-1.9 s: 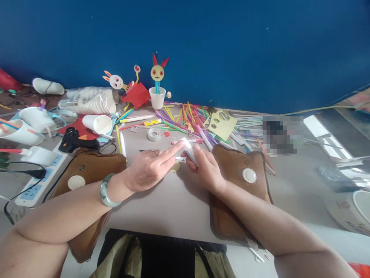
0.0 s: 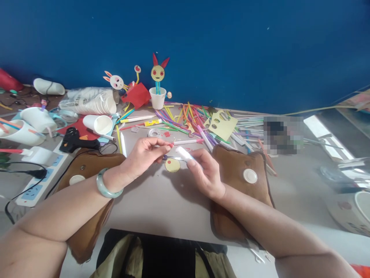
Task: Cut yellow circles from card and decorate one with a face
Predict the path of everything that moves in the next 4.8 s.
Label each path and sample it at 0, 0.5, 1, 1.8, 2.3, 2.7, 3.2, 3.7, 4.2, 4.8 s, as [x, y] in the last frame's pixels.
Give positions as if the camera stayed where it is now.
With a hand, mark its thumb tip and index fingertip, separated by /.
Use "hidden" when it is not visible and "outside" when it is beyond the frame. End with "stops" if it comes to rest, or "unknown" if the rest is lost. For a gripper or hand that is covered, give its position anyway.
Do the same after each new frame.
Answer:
white glue stick: [185, 154] [182, 155] [184, 154] [184, 153] [182, 153] [182, 153] [184, 153] [198, 140] [183, 149] [182, 167]
small red paper circle: [172, 144] [172, 145] [172, 147] [172, 146] [172, 145] [172, 145] [171, 146] [169, 142] [182, 182] [181, 206]
left hand: [173, 147]/[173, 148] [174, 151]/[176, 151] [174, 149]/[175, 152] [173, 149]/[174, 153] [174, 150]/[174, 153] [173, 150]/[173, 153] [172, 149]/[173, 152] [168, 142]/[167, 144] [181, 187]/[184, 184] [179, 207]/[183, 205]
right hand: [189, 158]/[189, 159] [190, 156]/[184, 162] [190, 156]/[184, 158] [189, 155]/[185, 158] [187, 156]/[183, 158] [187, 155]/[183, 157] [187, 155]/[183, 157] [198, 148]/[194, 143] [183, 154]/[180, 150] [186, 163]/[174, 156]

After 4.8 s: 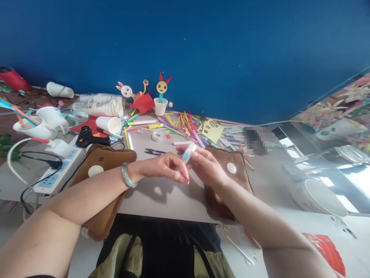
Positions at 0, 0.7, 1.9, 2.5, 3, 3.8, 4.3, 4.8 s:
white glue stick: [188, 154] [186, 149] [190, 147] [191, 150] [192, 151] [193, 157] [196, 165] [176, 135]
small red paper circle: [188, 182] [189, 178] [190, 177] [192, 182] [191, 182] [188, 185] [185, 197] [186, 160]
left hand: [186, 182]/[188, 182] [188, 178]/[191, 179] [188, 178]/[192, 178] [189, 180]/[192, 182] [188, 182]/[192, 183] [186, 184]/[190, 187] [184, 197]/[187, 200] [184, 160]/[185, 160]
right hand: [191, 151]/[181, 148] [185, 144]/[187, 149] [188, 149]/[186, 148] [190, 152]/[185, 148] [191, 154]/[185, 148] [190, 159]/[192, 160] [199, 175]/[184, 154] [186, 155]/[177, 148]

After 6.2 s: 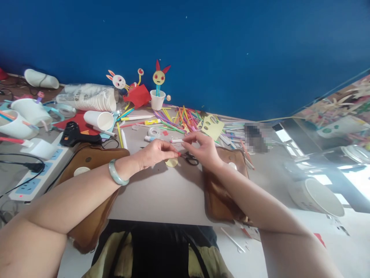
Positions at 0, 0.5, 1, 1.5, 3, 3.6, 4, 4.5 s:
left hand: [179, 155]/[178, 157] [183, 159]/[177, 162] [182, 161]/[174, 164] [183, 161]/[175, 165] [171, 184]/[174, 164] stops
right hand: [183, 142]/[184, 142] [188, 156]/[185, 158] [188, 163]/[180, 166] [184, 164]/[181, 166] [178, 158]/[178, 161] stops

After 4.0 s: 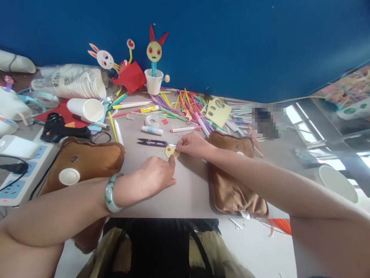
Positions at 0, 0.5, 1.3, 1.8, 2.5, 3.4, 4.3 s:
left hand: [174, 180]/[175, 155] [174, 180]/[174, 155] [174, 180]/[174, 154] [175, 178]/[171, 160] [172, 179]/[172, 162] [171, 176]/[176, 158] [173, 176]/[170, 162]
right hand: [179, 149]/[179, 151] [179, 149]/[179, 152] [178, 150]/[177, 152] [179, 149]/[178, 152] [182, 145]/[182, 151] [181, 157]/[179, 154] [176, 165]/[176, 155]

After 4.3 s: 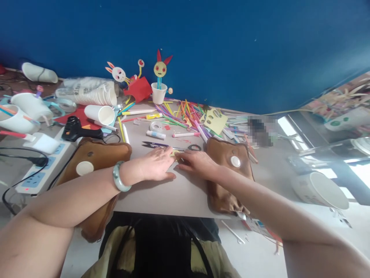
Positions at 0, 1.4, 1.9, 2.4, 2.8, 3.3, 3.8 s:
white glue stick: [156, 134] [165, 111] [158, 123] [162, 126] [161, 125] [166, 128] [168, 130]
clear glue stick cap: [137, 122] hidden hidden hidden [169, 112] [168, 119] [171, 124]
left hand: [174, 176]/[171, 163] [180, 134]/[171, 138] [169, 121]/[167, 130] [173, 125]/[165, 136] [174, 127]/[167, 136] [177, 137]/[173, 140] [180, 137]/[175, 143]
right hand: [177, 166]/[176, 158] [162, 118]/[165, 123] [158, 118]/[156, 117] unknown

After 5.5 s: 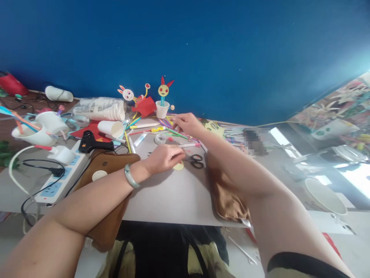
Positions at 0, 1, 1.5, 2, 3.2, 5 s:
black marker cap: hidden hidden hidden hidden [256, 180] [192, 196]
left hand: [183, 155]/[181, 161] [179, 201]/[183, 194] [186, 194]/[191, 187] [192, 183]/[194, 175] [224, 205]/[212, 221] [191, 199]/[184, 193]
right hand: [171, 119]/[172, 125] [229, 141]/[229, 142] [230, 142]/[233, 144] unknown

